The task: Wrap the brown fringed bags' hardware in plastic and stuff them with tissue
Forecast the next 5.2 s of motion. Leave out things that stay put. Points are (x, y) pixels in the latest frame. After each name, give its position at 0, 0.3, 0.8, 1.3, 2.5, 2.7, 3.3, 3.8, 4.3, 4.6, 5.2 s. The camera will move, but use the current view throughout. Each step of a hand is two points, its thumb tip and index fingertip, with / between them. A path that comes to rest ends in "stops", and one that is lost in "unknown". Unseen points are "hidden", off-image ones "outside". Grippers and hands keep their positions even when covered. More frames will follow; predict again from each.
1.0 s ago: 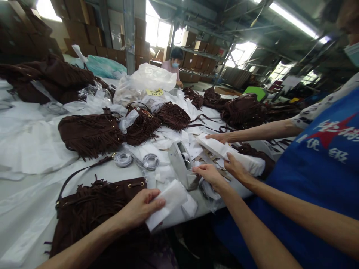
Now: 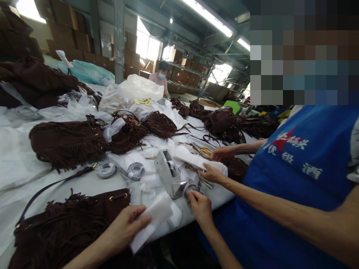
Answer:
folded white tissue strip: (151, 222) (152, 223) (152, 218) (158, 216) (155, 219) (156, 216) (149, 236) (133, 252) (136, 255) (141, 247) (141, 252)
left hand: (153, 216)/(149, 226) (154, 216)/(147, 229) (152, 215)/(145, 227) (151, 222)/(154, 224) (150, 218)/(151, 228) (151, 219)/(152, 228) (151, 229)/(151, 236) (140, 223)/(143, 238) (142, 235)/(153, 246) (141, 235)/(150, 233) (142, 250)/(140, 231)
right hand: (188, 191)/(186, 198) (190, 188)/(186, 193) (197, 192)/(193, 196) (165, 211)/(164, 217) (152, 218)/(153, 227) (153, 217)/(154, 224) (149, 229)/(157, 244) (143, 241)/(141, 253) (141, 234)/(146, 236) (144, 228)/(147, 231) (146, 233)/(147, 235)

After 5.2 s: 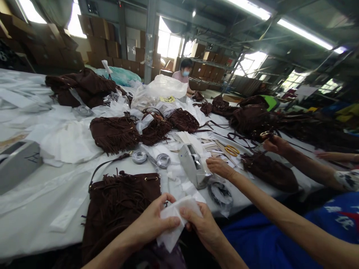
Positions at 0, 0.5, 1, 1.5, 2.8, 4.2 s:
folded white tissue strip: (177, 220) (170, 221) (182, 210) (168, 199) (167, 213) (172, 234)
left hand: (181, 217)/(176, 205) (173, 206)/(175, 212) (181, 214)/(176, 221) (170, 205)/(168, 216) (178, 206)/(179, 211) (170, 226)/(175, 244)
right hand: (181, 207)/(180, 211) (183, 221)/(185, 219) (186, 217)/(184, 205) (203, 164)/(206, 173) (178, 204)/(183, 219) (172, 225)/(171, 233)

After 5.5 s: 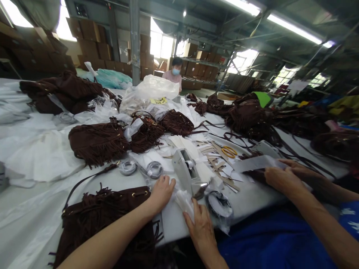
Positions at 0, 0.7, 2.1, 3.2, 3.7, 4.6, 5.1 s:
folded white tissue strip: (184, 203) (165, 215) stops
crumpled white tissue wad: (169, 182) (166, 179) (176, 200) (175, 242) (168, 244) (178, 236) (172, 252)
left hand: (170, 188)/(175, 182) (166, 177)/(168, 178) (170, 200)/(170, 195) (175, 242)/(174, 250) (165, 240)/(164, 248) (171, 247)/(177, 242) (167, 265)/(178, 246)
right hand: (186, 210)/(191, 198) (180, 196)/(185, 188) (175, 201)/(176, 197) (182, 239)/(179, 238) (198, 177)/(199, 183) (184, 236)/(184, 251) (175, 251)/outside

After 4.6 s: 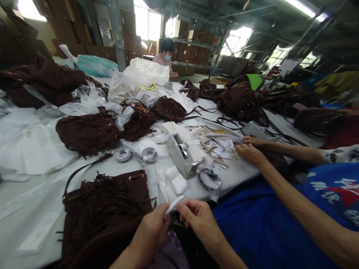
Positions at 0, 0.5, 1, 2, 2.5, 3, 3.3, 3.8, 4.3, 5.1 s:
crumpled white tissue wad: (174, 205) (169, 217) (165, 215) outside outside outside outside outside outside outside
left hand: (169, 213)/(174, 209) (166, 226)/(175, 212) (159, 223)/(162, 211) outside outside outside outside outside outside outside
right hand: (179, 202)/(179, 214) (171, 214)/(175, 230) (162, 222)/(172, 208) outside unknown

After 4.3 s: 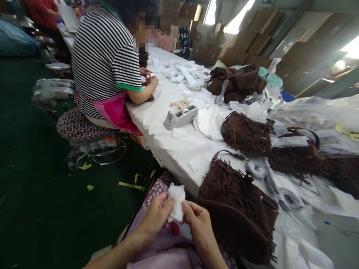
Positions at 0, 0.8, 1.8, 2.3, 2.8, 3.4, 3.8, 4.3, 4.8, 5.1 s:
crumpled white tissue wad: (176, 203) (188, 212) (193, 223) (208, 234) (223, 245) (249, 260) (254, 266) outside outside outside
left hand: (177, 198)/(179, 198) (190, 207)/(189, 209) (199, 219)/(197, 219) unknown
right hand: (182, 202)/(176, 206) (193, 209)/(189, 219) (262, 238)/(246, 226) outside outside (258, 267)/outside (262, 268)/outside outside outside/(262, 253) outside

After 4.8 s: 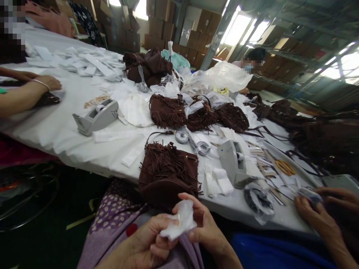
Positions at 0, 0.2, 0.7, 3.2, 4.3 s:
crumpled white tissue wad: (180, 220) (176, 219) (170, 234) (180, 218) (179, 214)
left hand: (178, 223)/(176, 222) (179, 216)/(177, 224) (179, 231)/(178, 238) (185, 216)/(185, 220) (183, 209)/(184, 215)
right hand: (193, 241)/(179, 196) (191, 235)/(185, 211) (183, 240)/(183, 234) (256, 189)/(255, 194) (183, 213)/(190, 219)

